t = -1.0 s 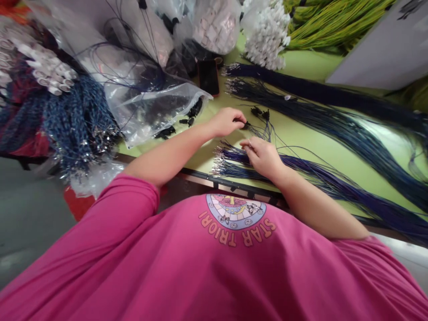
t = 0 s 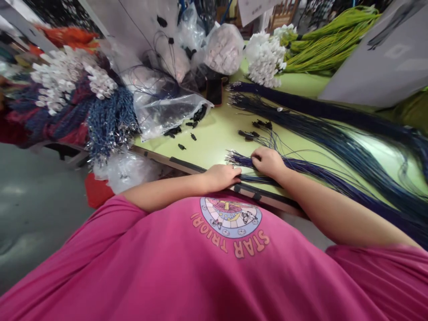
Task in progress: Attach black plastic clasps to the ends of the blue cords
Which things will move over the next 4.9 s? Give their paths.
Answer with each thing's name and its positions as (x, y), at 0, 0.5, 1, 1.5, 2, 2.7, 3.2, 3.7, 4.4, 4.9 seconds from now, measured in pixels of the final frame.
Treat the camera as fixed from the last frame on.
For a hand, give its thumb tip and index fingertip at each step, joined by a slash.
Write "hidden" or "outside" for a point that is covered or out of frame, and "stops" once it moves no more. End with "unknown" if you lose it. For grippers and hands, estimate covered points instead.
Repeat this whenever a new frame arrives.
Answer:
black plastic clasp: hidden (242, 176) (229, 196) (219, 200) (218, 160) (253, 138) (253, 145) (253, 144) (253, 146) (253, 151)
left hand: (239, 180)/(235, 176) (248, 184)/(245, 179) (240, 185)/(244, 177) (221, 195)/(222, 197) (223, 148)/(225, 158) (251, 145)/(256, 140) (252, 150)/(255, 147) (251, 147)/(256, 145) (251, 148)/(255, 147) (251, 153)/(254, 150)
right hand: (253, 157)/(250, 159) (257, 158)/(257, 160) (260, 158)/(257, 159) (257, 163)/(257, 163) (256, 162)/(253, 162) (257, 153)/(257, 155) (262, 150)/(259, 150) (266, 149)/(263, 151) (265, 150)/(263, 155) (259, 155)/(256, 158)

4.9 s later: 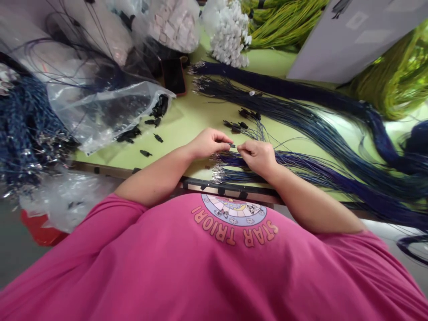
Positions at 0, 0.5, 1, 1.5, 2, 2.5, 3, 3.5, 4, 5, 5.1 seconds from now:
black plastic clasp: (232, 145) (221, 153) (222, 153) (224, 151) (228, 147) (230, 142) (230, 142) (232, 146) (230, 123) stops
blue cord: (239, 148) (234, 155) (235, 155) (239, 150) (243, 146) (245, 147) (244, 147) (240, 148) (260, 139) (252, 138) (252, 138)
left hand: (231, 148)/(234, 143) (218, 155)/(224, 153) (217, 156)/(224, 152) (220, 152)/(226, 150) (226, 148)/(230, 146) (228, 145)/(231, 142) (229, 144)/(232, 141) (231, 147)/(233, 143) (212, 138)/(215, 121) (214, 139)/(218, 123) (220, 141)/(222, 129)
right hand: (240, 148)/(237, 152) (239, 154)/(238, 157) (239, 155)/(237, 158) (242, 148)/(240, 149) (244, 149)/(241, 148) (248, 146)/(246, 151) (246, 146)/(246, 154) (238, 149)/(239, 154) (262, 129)/(262, 124) (232, 171)/(224, 169) (230, 167)/(224, 168)

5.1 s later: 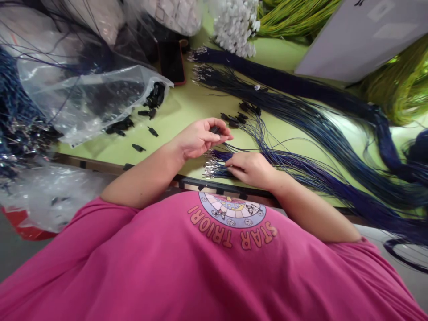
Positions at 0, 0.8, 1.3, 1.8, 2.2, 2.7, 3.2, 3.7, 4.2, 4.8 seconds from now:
black plastic clasp: (215, 130) (221, 133) (216, 127) (226, 137) (229, 136) (229, 139) (232, 145) (223, 144) (225, 146) (228, 144)
left hand: (221, 141)/(224, 127) (224, 142)/(227, 129) (227, 130)/(227, 124) (223, 135)/(225, 134) (229, 135)/(229, 134) (228, 141)/(230, 136) (231, 148)/(232, 142) (222, 146)/(224, 142) (224, 148)/(226, 143) (227, 147)/(228, 140)
right hand: (230, 168)/(224, 169) (244, 147)/(239, 147) (243, 148)/(238, 148) (245, 146)/(239, 147) (246, 146)/(240, 146) (248, 144)/(242, 146) (240, 149)/(235, 152) (240, 150)/(239, 152) (247, 143)/(246, 141) (249, 145)/(246, 148)

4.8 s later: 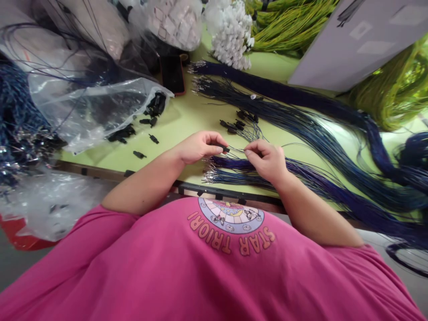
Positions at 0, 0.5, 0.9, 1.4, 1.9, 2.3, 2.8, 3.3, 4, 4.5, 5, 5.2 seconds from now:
black plastic clasp: (226, 150) (230, 151) (225, 138) (228, 127) hidden hidden hidden hidden hidden hidden hidden hidden
black plastic clasp: hidden hidden hidden hidden hidden (214, 142) (224, 144) (225, 144) (226, 155) (219, 153) stops
blue cord: (243, 151) (238, 153) (241, 149) (256, 142) (251, 141) hidden hidden hidden hidden hidden hidden hidden
blue cord: hidden hidden hidden hidden hidden hidden (228, 163) (237, 154) (232, 156) (234, 154) (239, 146) (240, 144)
left hand: (225, 153)/(226, 147) (229, 154)/(229, 148) (224, 142)/(226, 132) (218, 151)/(217, 152) (209, 138)/(218, 133) (220, 135)/(216, 127) (224, 147)/(224, 141) (224, 146)/(222, 140) (227, 159)/(224, 151) (217, 159)/(219, 154) stops
right hand: (247, 151)/(244, 154) (238, 154)/(234, 157) (242, 151)/(243, 157) (261, 134)/(264, 124) (226, 172)/(227, 174) (230, 172)/(228, 174) (229, 167)/(225, 165) (239, 154)/(235, 157) (230, 159)/(230, 166) (239, 151)/(238, 155) (241, 148)/(241, 145) (241, 150)/(241, 151)

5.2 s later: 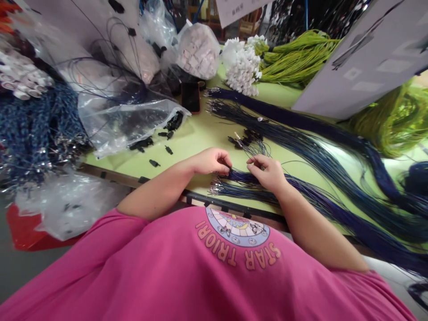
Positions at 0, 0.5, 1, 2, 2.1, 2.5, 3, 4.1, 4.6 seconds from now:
black plastic clasp: (229, 168) (234, 167) (234, 166) (234, 164) (234, 163) (233, 162) (234, 163) (243, 133) (240, 140)
blue cord: (247, 160) (247, 165) (253, 160) (245, 170) (245, 169) (245, 168) (246, 168) (258, 147) (256, 151)
left hand: (228, 173)/(230, 167) (234, 169)/(232, 163) (233, 167)/(232, 162) (234, 166)/(232, 161) (234, 166)/(231, 160) (232, 163)/(231, 159) (233, 165)/(231, 159) (241, 136)/(244, 133) (172, 165)/(173, 155)
right hand: (248, 166)/(248, 166) (251, 169)/(246, 171) (252, 167)/(253, 163) (250, 172)/(243, 172) (250, 172)/(243, 173) (250, 172)/(244, 173) (250, 170)/(245, 172) (242, 172)/(242, 176) (243, 171)/(242, 176)

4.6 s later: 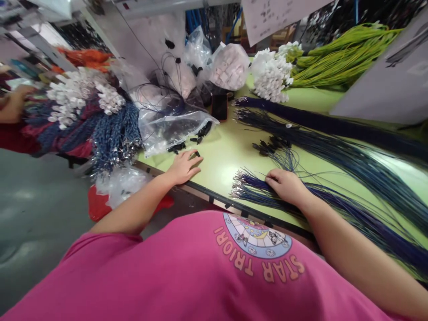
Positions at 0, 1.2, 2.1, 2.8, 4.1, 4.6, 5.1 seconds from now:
clear plastic bag: (174, 127) (176, 125) (192, 128) (191, 133) stops
handful of black clasps: hidden hidden hidden hidden (213, 141) (226, 154) (242, 157)
left hand: (200, 167)/(201, 158) (173, 143)/(169, 121) (184, 133)/(187, 127) (224, 151)/(228, 148) (214, 145)/(215, 142) (225, 144)/(235, 149) (251, 151)/(254, 150)
right hand: (268, 178)/(266, 183) (268, 180)/(267, 184) (268, 180)/(266, 184) (269, 177)/(266, 178) (268, 180)/(264, 182) (263, 186)/(257, 187) (254, 190)/(255, 193)

